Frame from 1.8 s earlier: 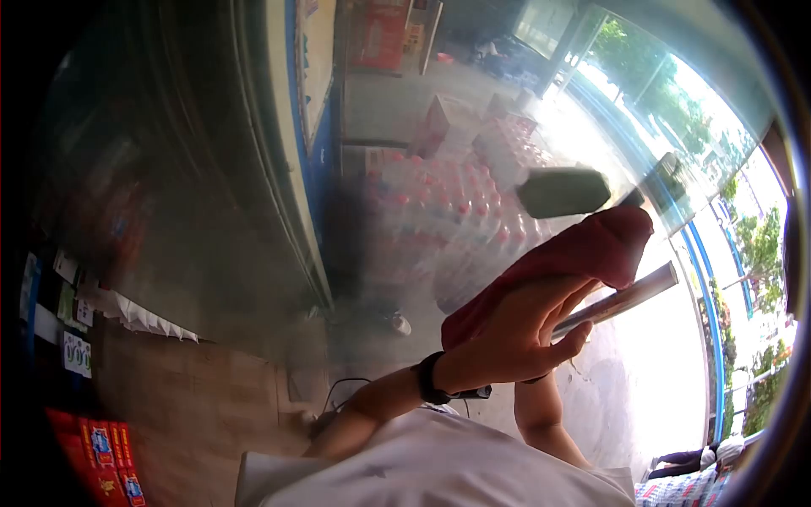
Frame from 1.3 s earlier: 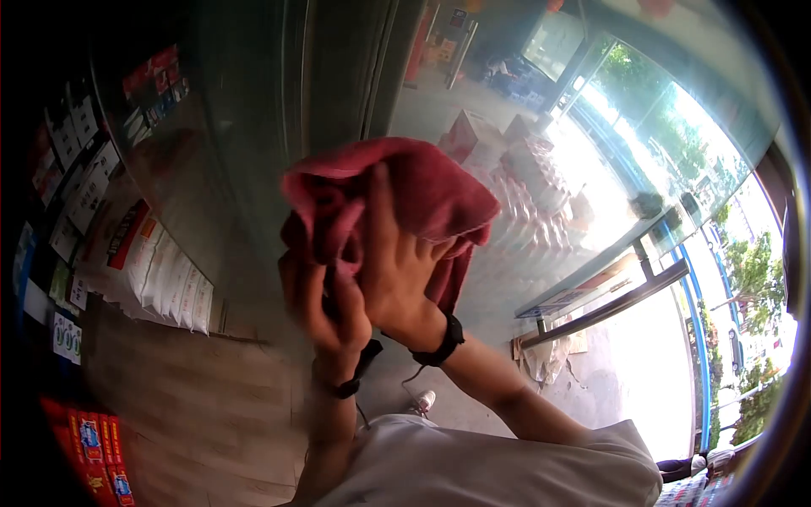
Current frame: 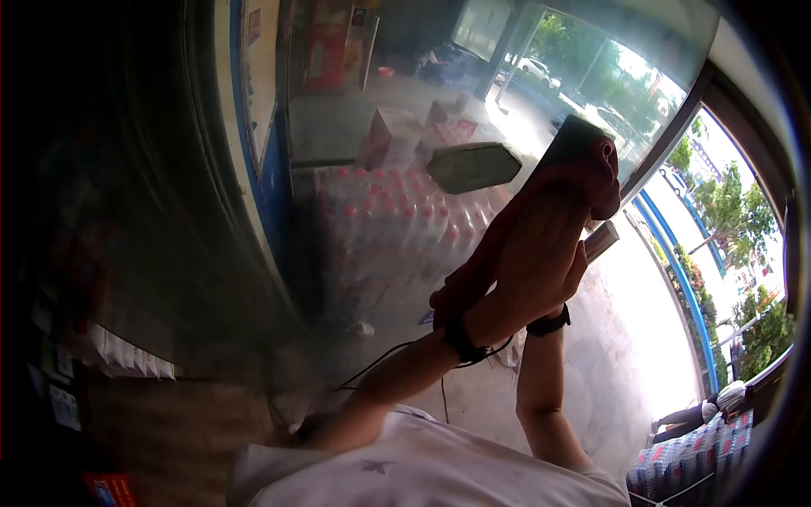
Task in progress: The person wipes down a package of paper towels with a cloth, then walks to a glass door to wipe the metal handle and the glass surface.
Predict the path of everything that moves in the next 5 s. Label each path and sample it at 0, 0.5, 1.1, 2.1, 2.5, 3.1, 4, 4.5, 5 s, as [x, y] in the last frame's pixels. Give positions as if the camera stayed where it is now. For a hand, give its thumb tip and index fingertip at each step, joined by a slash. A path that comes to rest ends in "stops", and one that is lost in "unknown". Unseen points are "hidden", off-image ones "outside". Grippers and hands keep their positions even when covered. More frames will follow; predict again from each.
red cleaning cloth: [551, 209] [385, 155] [56, 216] [542, 137] [579, 169] [234, 61] hidden hidden [595, 86]
left hand: [581, 243]/[587, 194] [404, 261]/[371, 158] [54, 337]/[51, 302] [534, 268]/[512, 205] [577, 250]/[564, 200] [274, 278]/[253, 184] [91, 299]/[49, 240] [182, 263]/[155, 196] [525, 243]/[571, 199]
right hand: [532, 231]/[570, 190] [369, 249]/[421, 189] unknown

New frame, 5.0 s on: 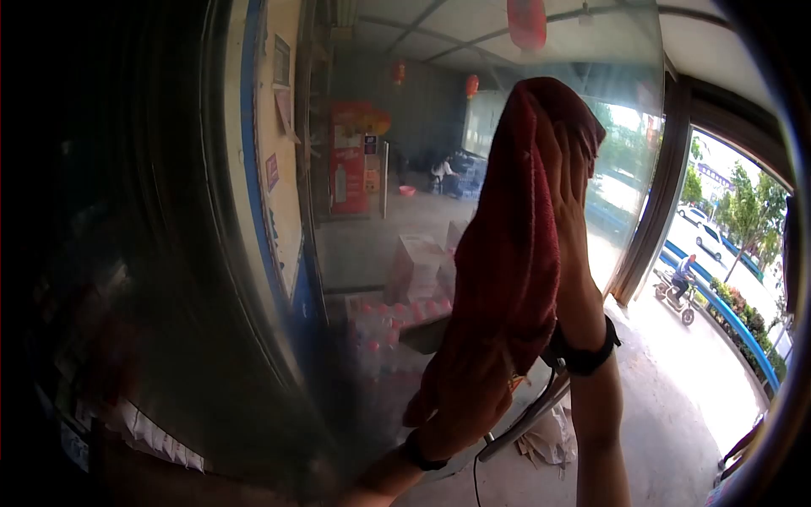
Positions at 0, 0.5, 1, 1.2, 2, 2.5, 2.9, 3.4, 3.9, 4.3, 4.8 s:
red cleaning cloth: [513, 228] [533, 206] [193, 179] [112, 211] [235, 317] [551, 325] [529, 352] [546, 358] [523, 428] [516, 428] [500, 443]
left hand: [490, 369]/[521, 326] [504, 331]/[518, 277] [250, 362]/[241, 306] [162, 369]/[156, 329] [323, 424]/[311, 410] [498, 377]/[519, 356] [543, 382]/[546, 358] [530, 374]/[528, 359] [527, 408]/[530, 390] [497, 424]/[499, 409] [492, 447]/[482, 434]
right hand: [494, 195]/[532, 104] [550, 254]/[539, 210] [177, 153]/[175, 41] [88, 242]/[83, 148] [237, 371]/[219, 339] [603, 278]/[602, 269] [545, 385]/[540, 380] [540, 391]/[537, 388] [506, 428]/[500, 427] [510, 415]/[504, 417] [497, 420]/[490, 425]

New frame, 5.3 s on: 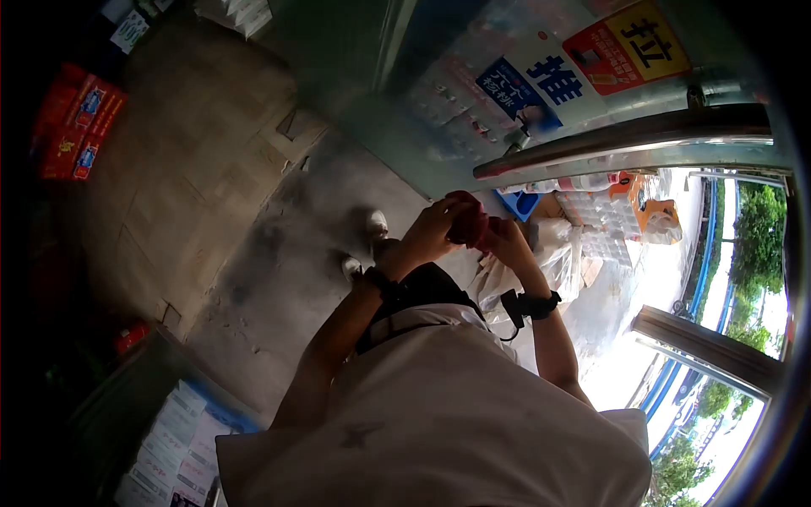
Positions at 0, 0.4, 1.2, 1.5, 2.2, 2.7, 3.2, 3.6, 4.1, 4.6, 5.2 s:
red cleaning cloth: [468, 222] [436, 207] [268, 382] [231, 447] outside outside outside outside outside outside outside
glass door with metal handle: [146, 425] [146, 425] [146, 425] [146, 425] [146, 425] outside outside outside outside outside outside
left hand: [467, 235]/[472, 201] [421, 226]/[412, 210] [291, 407]/[287, 404] [254, 456]/[253, 456] outside outside outside outside outside outside outside
right hand: [480, 224]/[474, 235] [444, 188]/[437, 193] [245, 367]/[262, 374] [212, 445]/[229, 445] outside outside outside outside outside outside outside/[213, 503]

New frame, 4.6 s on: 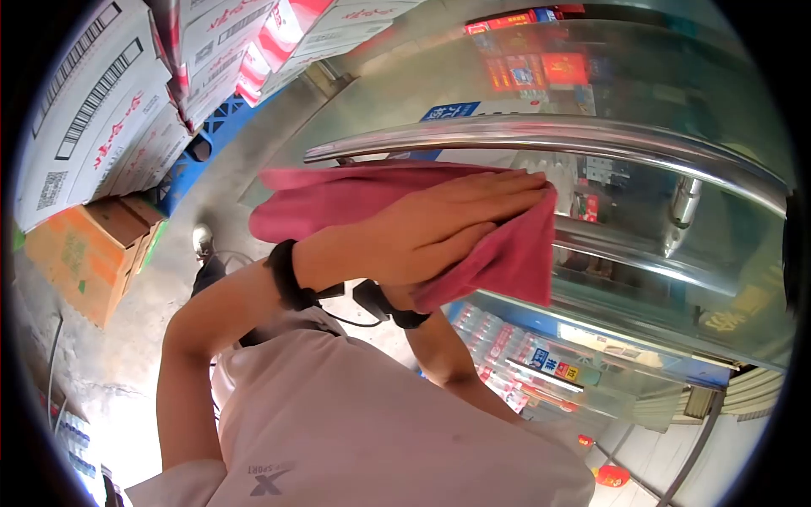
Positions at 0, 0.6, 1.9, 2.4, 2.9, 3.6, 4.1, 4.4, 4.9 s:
red cleaning cloth: [431, 209] [333, 219] [385, 217] [315, 220] [303, 209] [295, 197] [271, 203] [295, 213] [319, 206]
glass door with metal handle: [596, 177] [560, 169] [554, 160] [532, 165] [502, 164] [485, 163] [491, 153] [493, 160] [507, 161]
left hand: [486, 229]/[536, 191] [339, 214]/[341, 178] [456, 313]/[480, 276] [311, 223]/[317, 198] [315, 212]/[322, 190] [314, 209]/[318, 181] [305, 211]/[308, 187] [338, 229]/[330, 196] [385, 247]/[370, 192]
right hand: [406, 252]/[435, 213] [354, 224]/[371, 198] [428, 299]/[443, 251] [342, 251]/[357, 217] [327, 226]/[323, 202] [318, 235]/[319, 209] [274, 221]/[285, 203] [398, 224]/[369, 202] [417, 222]/[397, 195]

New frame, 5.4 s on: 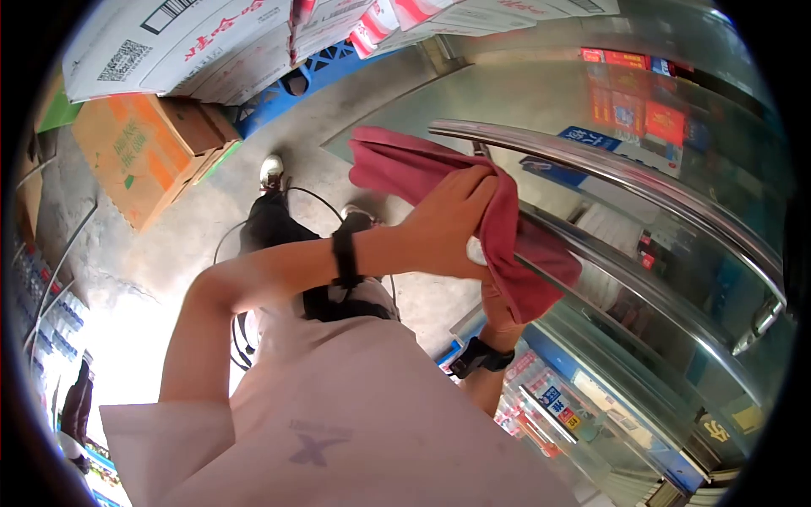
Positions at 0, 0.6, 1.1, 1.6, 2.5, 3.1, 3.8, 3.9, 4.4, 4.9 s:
red cleaning cloth: [463, 190] [495, 212] [489, 303] [452, 297] [430, 289] [678, 296] [596, 234] [583, 225] [499, 203] [410, 179]
glass door with metal handle: [621, 196] [638, 208] [633, 202] [633, 202] [633, 202] [633, 202] [653, 201] [642, 197] [617, 201] [600, 214]
left hand: [494, 262]/[504, 185] [501, 269]/[507, 177] [439, 313]/[475, 313] [440, 329]/[486, 308] [446, 346]/[480, 330] [736, 247]/[769, 235] [654, 302]/[701, 239] [643, 299]/[684, 235] [535, 220]/[565, 177] [442, 168]/[436, 154]
right hand: [501, 254]/[524, 223] [584, 306]/[581, 265] [535, 298]/[492, 281] [436, 267]/[439, 251] [433, 265]/[428, 244] [681, 374]/[693, 357] [641, 333]/[659, 299] [627, 323]/[645, 288] [548, 263]/[561, 216] [452, 195]/[438, 165]

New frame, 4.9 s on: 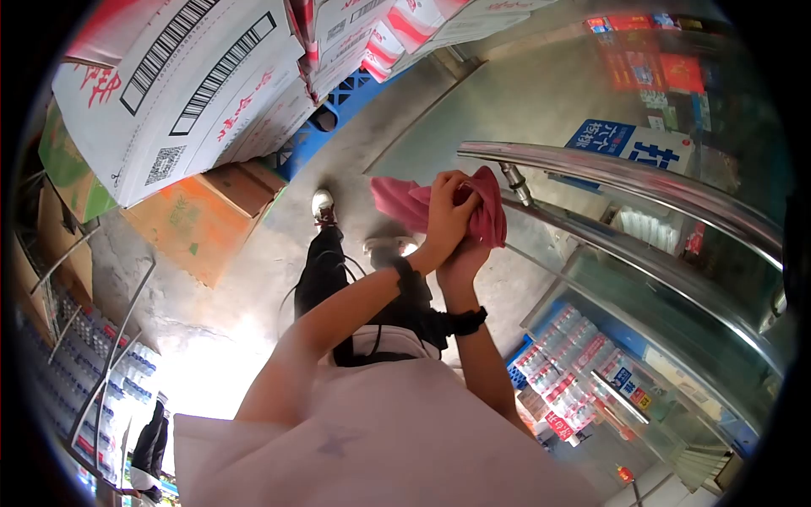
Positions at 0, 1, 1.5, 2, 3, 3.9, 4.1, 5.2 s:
red cleaning cloth: [450, 205] [441, 185] [437, 178] [421, 171] [458, 215] [435, 191] [427, 187] [423, 181]
glass door with metal handle: [634, 196] [634, 200] [640, 206] [645, 195] [605, 154] [623, 164] [621, 172] [626, 174]
left hand: [477, 189]/[468, 176] [489, 178]/[491, 178] [503, 183]/[504, 167] [495, 180]/[499, 168] [484, 196]/[486, 193] [505, 192]/[498, 173] [517, 175]/[506, 174] [506, 182]/[495, 161]
right hand: [490, 214]/[472, 187] [502, 187]/[487, 166] [516, 194]/[501, 174] [504, 186]/[488, 165] [521, 217]/[498, 188] [527, 193]/[503, 171] [530, 189]/[506, 170] [528, 185]/[504, 161]

